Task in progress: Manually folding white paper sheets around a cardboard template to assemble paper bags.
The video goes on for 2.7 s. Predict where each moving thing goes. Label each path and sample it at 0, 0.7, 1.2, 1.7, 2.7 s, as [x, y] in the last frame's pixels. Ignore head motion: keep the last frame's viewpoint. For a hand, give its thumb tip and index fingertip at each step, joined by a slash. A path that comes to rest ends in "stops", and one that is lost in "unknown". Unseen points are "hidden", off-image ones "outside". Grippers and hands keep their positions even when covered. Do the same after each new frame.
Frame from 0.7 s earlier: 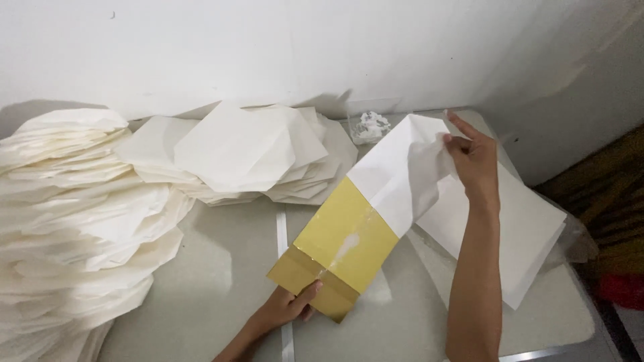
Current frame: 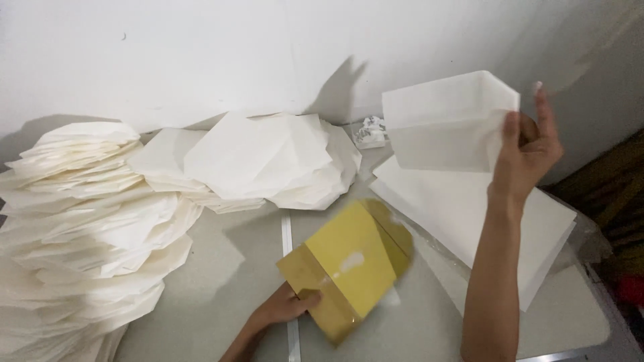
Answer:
yellow cardboard template: [347, 269] [367, 280] stops
folded white paper bag: [448, 123] [356, 193] [365, 218] [359, 212] [356, 215]
left hand: [321, 295]/[328, 279] [359, 195]/[342, 164] [336, 183]/[332, 186] [311, 175]/[315, 174] [335, 190]/[324, 187]
right hand: [513, 109]/[542, 87] [377, 184]/[373, 143] [399, 169]/[404, 121] [395, 172]/[399, 129] [387, 196]/[381, 133]

